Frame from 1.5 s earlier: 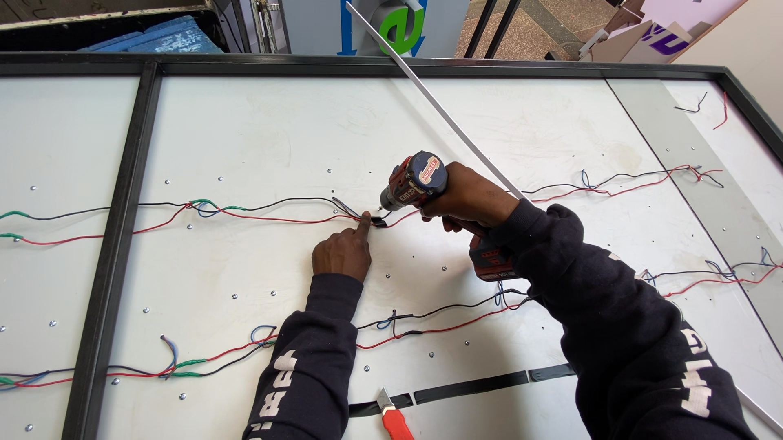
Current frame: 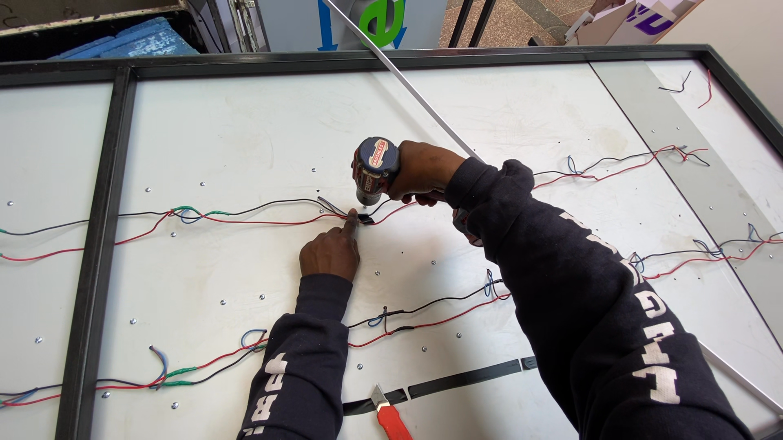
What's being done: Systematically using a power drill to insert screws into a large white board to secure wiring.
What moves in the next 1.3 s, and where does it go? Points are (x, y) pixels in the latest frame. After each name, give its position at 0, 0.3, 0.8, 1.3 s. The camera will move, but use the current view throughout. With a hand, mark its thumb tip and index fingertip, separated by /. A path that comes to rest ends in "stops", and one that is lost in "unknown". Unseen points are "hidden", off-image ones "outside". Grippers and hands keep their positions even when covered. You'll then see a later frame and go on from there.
red and black cordless drill: (385, 174) (387, 176) (559, 280) outside
left hand: (348, 244)/(355, 218) (347, 242)/(354, 216) (343, 242)/(326, 211) (379, 343)/(383, 326)
right hand: (400, 203)/(400, 200) (406, 202)/(405, 198) (525, 322)/(524, 301) outside/(531, 418)

